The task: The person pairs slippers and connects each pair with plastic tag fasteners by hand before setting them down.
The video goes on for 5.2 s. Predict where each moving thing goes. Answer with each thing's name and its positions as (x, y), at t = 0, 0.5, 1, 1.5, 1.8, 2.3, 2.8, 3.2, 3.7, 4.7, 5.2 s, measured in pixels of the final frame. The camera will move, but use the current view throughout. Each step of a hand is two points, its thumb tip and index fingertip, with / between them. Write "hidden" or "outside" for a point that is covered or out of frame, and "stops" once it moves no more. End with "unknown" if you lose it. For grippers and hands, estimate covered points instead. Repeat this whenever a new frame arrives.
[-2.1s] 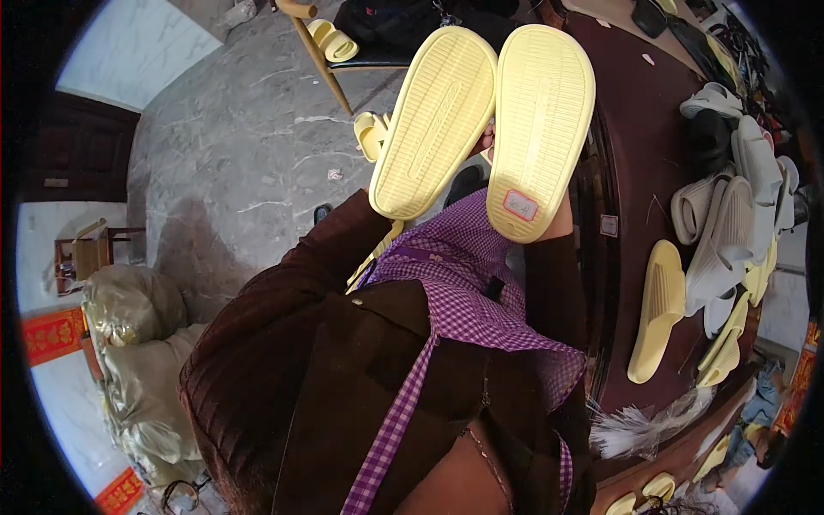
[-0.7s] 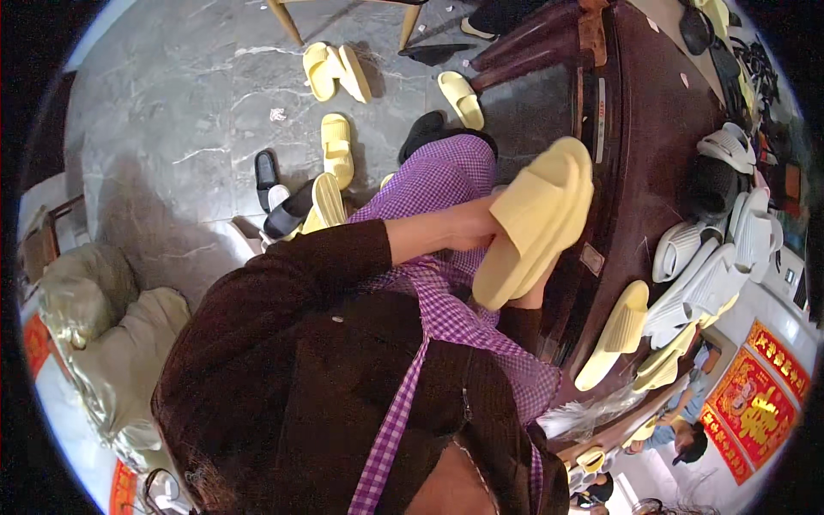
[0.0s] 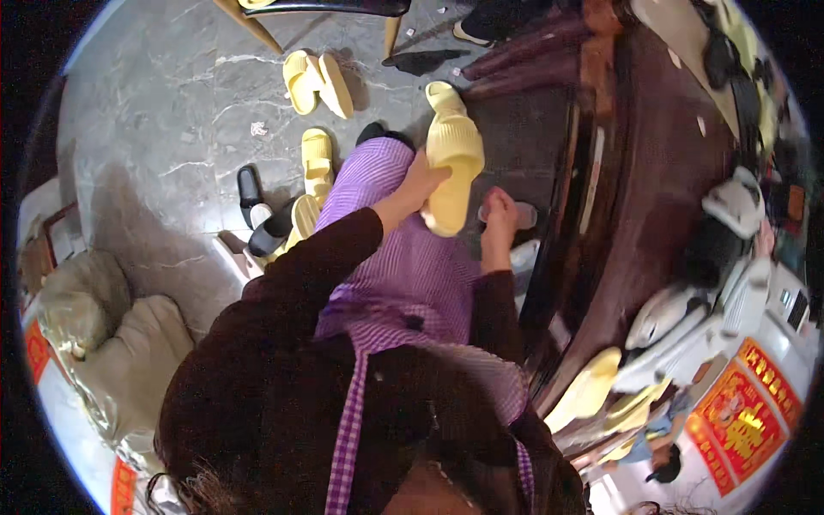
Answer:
yellow slipper: (452, 174) (436, 210) (441, 230) (441, 217) (438, 177) (471, 184) (497, 166) (484, 160) (513, 201) (660, 209) (668, 230)
yellow slipper with sticker: (453, 124) (421, 164) (428, 184) (426, 174) (408, 140) hidden hidden hidden hidden (734, 165) (686, 190)
yellow slipper: (444, 98) (444, 98) (448, 101) (445, 112) (461, 106) (462, 122) stops
yellow slipper: (335, 85) (335, 85) (335, 85) (335, 85) (335, 85) (335, 85) (362, 86) (392, 99) stops
yellow slipper: (301, 81) (301, 81) (301, 81) (301, 81) (301, 81) (301, 81) (301, 81) (305, 76) (360, 89) (509, 383) (501, 446)
left hand: (447, 170)/(441, 151) (432, 201)/(405, 181) (430, 225)/(406, 200) (433, 212)/(415, 194) (427, 180)/(401, 163) (467, 194)/(448, 166) (477, 173)/(469, 152) (465, 162)/(464, 154) (483, 192)/(488, 194) (674, 204)/(690, 174) (706, 216)/(697, 151)
right hand: (495, 189)/(490, 188) (463, 136)/(460, 142) (447, 113)/(445, 113) (457, 109)/(458, 106) (468, 98)/(469, 96) (386, 77)/(383, 74) (360, 96)/(365, 90) (315, 72)/(321, 66) (361, 86)/(359, 88) (514, 401)/(524, 379) (496, 455)/(506, 439)

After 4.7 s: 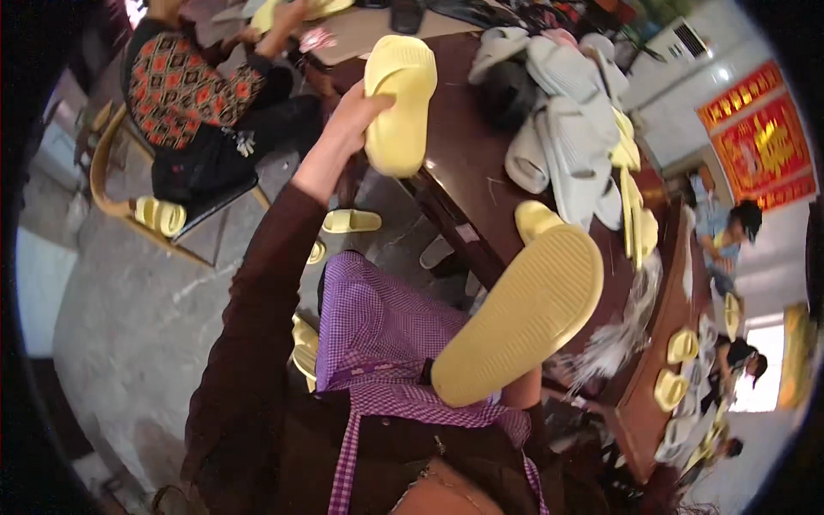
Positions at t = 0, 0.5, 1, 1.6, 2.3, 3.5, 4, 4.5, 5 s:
yellow slipper: (399, 113) (436, 110) hidden hidden (454, 117) stops
yellow slipper with sticker: (393, 51) (417, 87) hidden hidden (431, 95) stops
yellow slipper: (519, 315) (574, 362) (533, 315) (510, 339) (517, 284) (573, 254) (603, 271) (623, 288) (559, 264)
yellow slipper: (537, 221) (537, 221) (537, 221) (537, 221) (537, 221) (443, 237) (481, 245) (508, 258) (489, 252)
left hand: (393, 102)/(394, 84) (438, 81)/(407, 71) (580, 318)/(636, 226) (573, 229)/(598, 118) (541, 286)/(551, 189) (472, 268)/(497, 258) (504, 277)/(529, 268) (523, 281)/(553, 281) (494, 272)/(526, 270)
right hand: (542, 324)/(531, 304) (584, 376)/(576, 356) (516, 350)/(501, 336) (522, 288)/(496, 279) (515, 281)/(495, 269) (600, 260)/(589, 253) (623, 285)/(615, 265) (639, 303)/(635, 282) (558, 272)/(557, 269)

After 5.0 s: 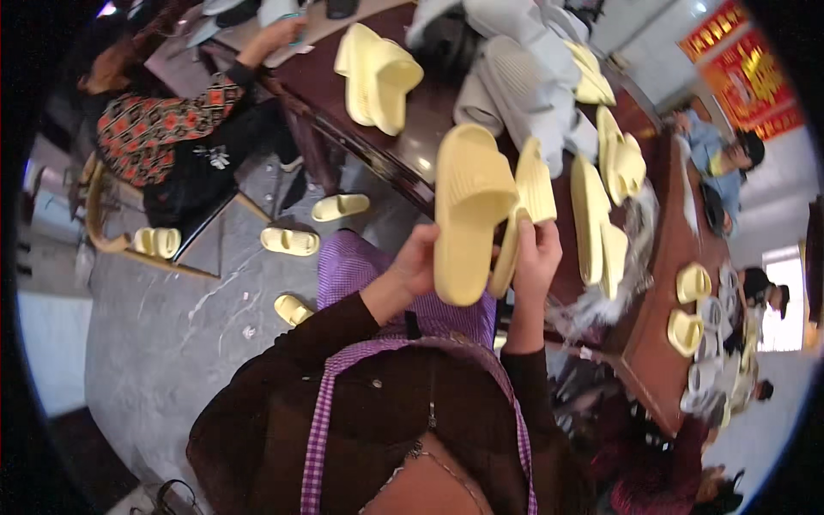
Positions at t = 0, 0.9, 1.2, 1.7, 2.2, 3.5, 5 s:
yellow slipper: (525, 210) (536, 182) (545, 197) (540, 197) (562, 226) (572, 242) (574, 241)
yellow slipper: (469, 212) (494, 226) (497, 230) (489, 230) (503, 225) (527, 219) (535, 214)
pair of yellow slippers: (599, 229) (599, 229) (594, 223) (616, 192) (599, 131) stops
left hand: (444, 227)/(489, 221) (484, 216)/(505, 172) (497, 208)/(521, 170) (496, 202)/(532, 194) (528, 203)/(542, 199) (552, 214)/(573, 215) (513, 262)/(518, 259)
right hand: (525, 218)/(525, 216) (541, 209)/(550, 204) (596, 236)/(618, 223) (622, 195)/(632, 179) (692, 231)/(698, 214) (564, 320)/(565, 313) (602, 299)/(603, 296)

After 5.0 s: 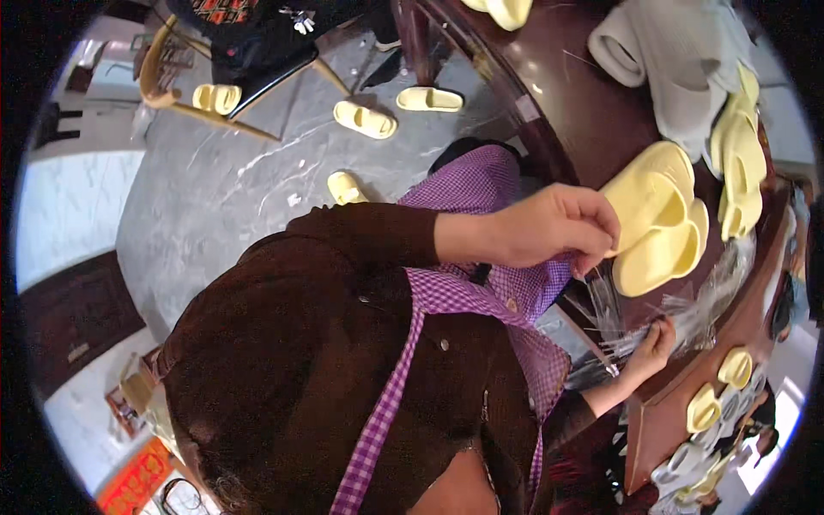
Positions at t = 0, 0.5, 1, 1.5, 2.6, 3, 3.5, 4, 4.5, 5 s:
yellow slipper: (664, 251) (664, 251) (664, 251) (664, 251) (664, 251) (664, 251) (669, 262) (670, 272) (677, 280) (677, 280)
thin plastic tag fastener: hidden hidden (701, 280) (656, 340) (693, 259) (697, 237) (692, 239) (697, 231) (698, 225) (707, 245)
bag of plastic tag fasteners: (682, 318) (712, 307) stops
left hand: (606, 244)/(613, 244) (592, 244)/(600, 249) (556, 266)/(560, 263) (595, 326)/(595, 314) (623, 272)/(628, 269) (616, 258)/(620, 255) (617, 243)/(620, 241) (632, 238)/(635, 236) (640, 253)/(641, 247) (640, 260)/(640, 254)
right hand: (658, 325)/(660, 323) (683, 337)/(693, 324) (695, 281)/(683, 285) (681, 293)/(673, 297) (701, 267)/(702, 263) (702, 242)/(705, 237) (697, 247)/(698, 242) (696, 229)/(696, 235) (698, 223)/(700, 227) (714, 235)/(710, 238)

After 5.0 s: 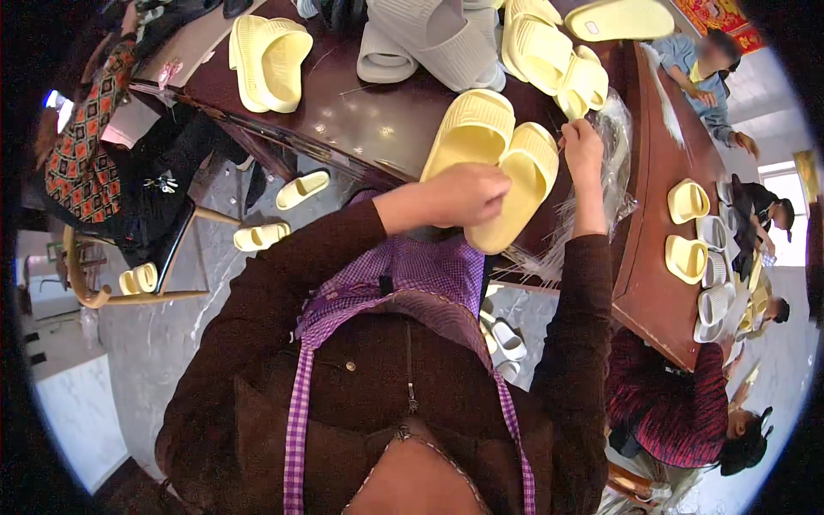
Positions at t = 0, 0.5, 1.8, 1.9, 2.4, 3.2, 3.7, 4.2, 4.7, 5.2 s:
yellow slipper: (518, 185) (518, 185) (518, 185) (518, 185) (518, 185) (518, 185) (507, 197) (554, 162) (684, 188) (673, 171)
yellow slipper: (466, 144) (466, 144) (466, 144) (466, 144) (466, 144) (466, 144) (462, 160) (518, 176) (673, 187) (663, 174)
thin plastic tag fastener: (559, 139) (516, 110) (533, 101) (533, 103) (529, 110) (529, 116) hidden hidden hidden hidden
left hand: (500, 199)/(496, 195) (485, 160)/(488, 154) (525, 103)/(527, 104) (526, 101)/(529, 104) (526, 104)/(526, 111) (527, 112)/(524, 118) (391, 138)/(397, 126) (274, 144)/(268, 137) (259, 77)/(257, 82) (198, 143)/(208, 149)
right hand: (567, 126)/(568, 131) (527, 104)/(524, 101) (546, 105)/(543, 100) (545, 108)/(543, 103) (534, 113)/(534, 107) (530, 120)/(531, 116) (510, 169)/(520, 169) (557, 167)/(561, 174) (691, 161)/(697, 158) (349, 99)/(356, 75)

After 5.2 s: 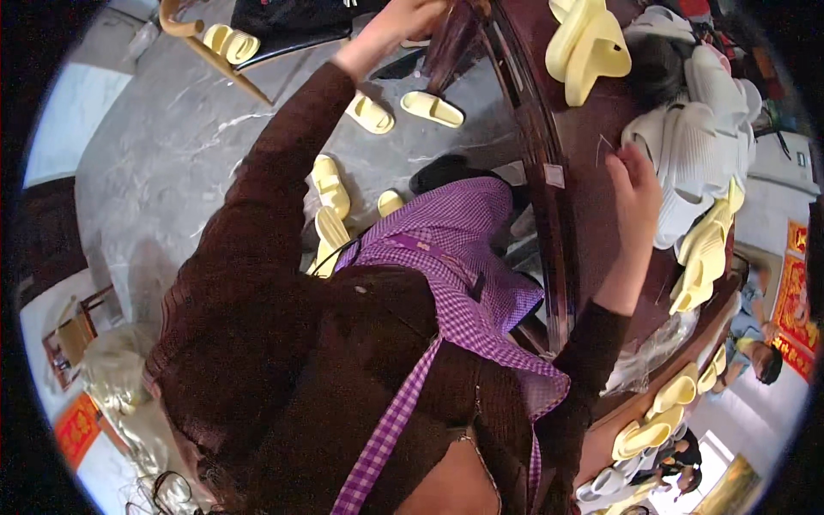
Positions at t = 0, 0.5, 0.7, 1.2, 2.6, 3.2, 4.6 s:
yellow slipper: (596, 54) (619, 68) (630, 87) (639, 132) (615, 131) (610, 94) (441, 114)
yellow slipper with sticker: (566, 35) (566, 35) (566, 35) (588, 71) (564, 81) (562, 69) (412, 109)
left hand: (454, 11)/(449, 22) (436, 97)/(433, 96) (540, 68)/(525, 56) (581, 131)/(590, 120) (521, 118)/(520, 112) (560, 110)/(550, 110) (362, 173)/(353, 177)
right hand: (615, 165)/(630, 151) (598, 104)/(609, 103) (633, 128)/(630, 121) (635, 187)/(637, 176) (583, 194)/(601, 175) (596, 146)/(605, 129) (467, 193)/(469, 183)

